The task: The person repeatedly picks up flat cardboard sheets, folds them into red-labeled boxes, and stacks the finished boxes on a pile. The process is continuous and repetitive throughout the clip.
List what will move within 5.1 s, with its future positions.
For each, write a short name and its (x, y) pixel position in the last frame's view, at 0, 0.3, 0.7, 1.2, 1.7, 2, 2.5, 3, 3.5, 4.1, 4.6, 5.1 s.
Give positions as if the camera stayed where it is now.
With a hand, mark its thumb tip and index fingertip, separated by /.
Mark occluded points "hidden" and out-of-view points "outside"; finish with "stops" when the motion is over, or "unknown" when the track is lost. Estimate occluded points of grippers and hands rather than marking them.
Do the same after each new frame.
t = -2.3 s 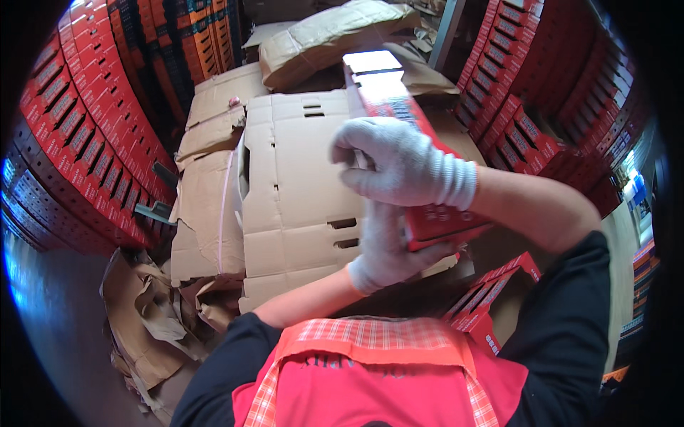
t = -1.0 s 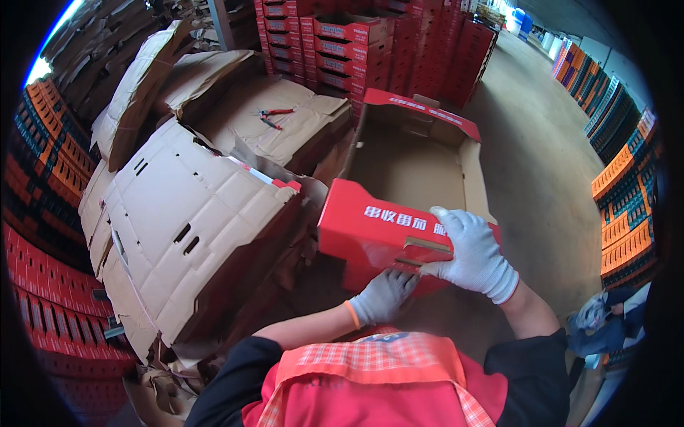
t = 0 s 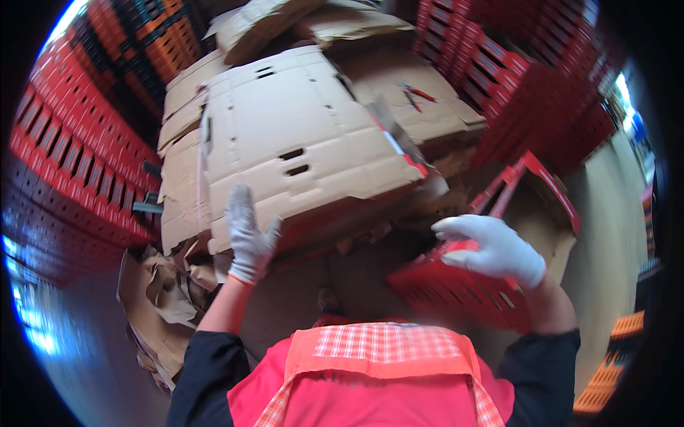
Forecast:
foldable red and brown cardboard tomato box: (294, 139) (287, 136) (294, 140) (292, 146) (286, 153) (285, 145) (294, 160) (281, 133) (291, 95) (246, 137) (244, 139) (251, 141)
left hand: (276, 218)/(247, 186) (214, 183)/(179, 180) (227, 157)/(208, 161) (202, 168)/(212, 171) (233, 166)/(222, 148) (240, 204)/(243, 196) (292, 263)/(288, 246) (234, 172)/(218, 161) (281, 194)/(289, 186) (331, 119)/(284, 76) (320, 112)/(279, 92) (214, 51)/(217, 30)
right hand: (452, 265)/(444, 230) (369, 107)/(375, 102) (350, 120)/(374, 110) (367, 106)/(365, 118) (327, 121)/(316, 111) (374, 143)/(358, 139) (403, 229)/(375, 213) (334, 127)/(335, 106) (330, 50)/(301, 26) (280, 53)/(282, 50) (307, 48)/(329, 47) (250, 101)/(236, 69)

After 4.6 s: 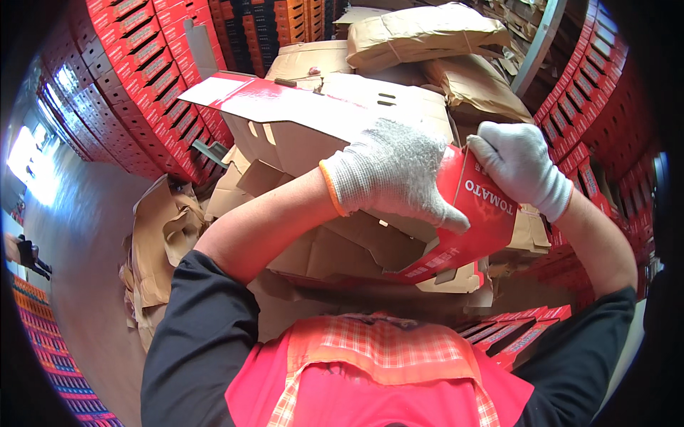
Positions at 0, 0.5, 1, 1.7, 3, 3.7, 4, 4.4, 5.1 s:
foldable red and brown cardboard tomato box: (353, 176) (360, 183) (380, 151) (435, 126) (375, 195) (388, 223) (385, 201) (396, 189) (365, 157)
left hand: (456, 227)/(421, 167) (396, 97)/(400, 62) (342, 283)/(337, 159) (494, 241)/(451, 132) (276, 191)/(302, 175) (303, 318)/(327, 281) (305, 217)/(311, 199) (316, 202)/(326, 188) (430, 271)/(438, 178)
right hand: (472, 140)/(488, 149) (394, 164)/(393, 115) (437, 202)/(434, 202) (460, 176)/(470, 159) (446, 229)/(435, 207) (443, 325)/(427, 292) (443, 264)/(436, 234) (463, 220)/(460, 216) (431, 107)/(438, 96)

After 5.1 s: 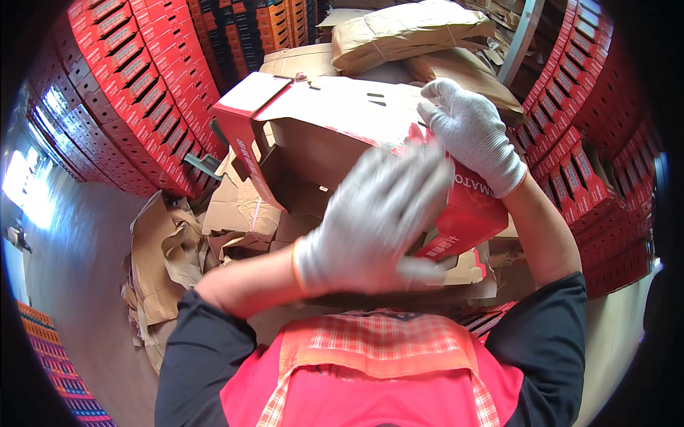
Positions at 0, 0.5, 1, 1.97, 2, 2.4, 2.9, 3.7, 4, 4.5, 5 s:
foldable red and brown cardboard tomato box: (358, 160) (360, 159) (359, 164) (449, 142) (450, 141) (441, 142) (416, 149) (483, 246) (571, 368) (555, 384) (554, 380)
left hand: (433, 268)/(433, 176) (455, 206)/(424, 144) (464, 196)/(442, 74) (491, 248)/(503, 163) (502, 247)/(510, 157) (497, 261)/(442, 157) (428, 256)/(415, 195) (341, 329)/(337, 291) outside/(488, 421) outside/(498, 415) outside/(484, 416)
right hand: (421, 105)/(427, 93) (479, 119)/(489, 143) (429, 140)/(428, 119) (516, 156)/(514, 134) (512, 161)/(515, 132) (472, 187)/(476, 173) (385, 144)/(377, 119) (448, 329)/(480, 272) outside/(570, 402) (516, 426)/(558, 397) (511, 425)/(551, 392)

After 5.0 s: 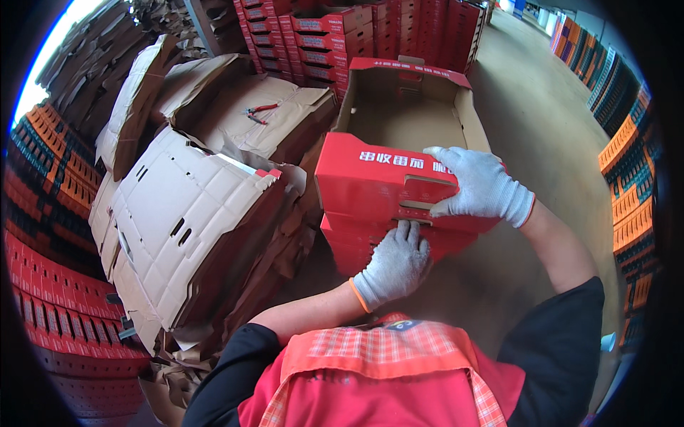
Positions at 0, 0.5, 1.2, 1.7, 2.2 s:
red cardboard tomato box: (369, 233) (369, 233) (375, 223) (370, 228) (352, 219)
foldable red and brown cardboard tomato box: (406, 144) (397, 147) (389, 140) (385, 154) (358, 147)
stack of red cardboard boxes: (358, 258) (358, 258) (377, 255) (374, 255) (357, 246)
left hand: (424, 263)/(417, 240) (384, 287)/(402, 255) (318, 206)/(326, 195) (321, 238)/(322, 221) (324, 235)/(328, 227)
right hand: (435, 216)/(432, 151) (393, 214)/(402, 153) (439, 207)/(435, 193) (456, 222)/(446, 218) (444, 237)/(439, 230)

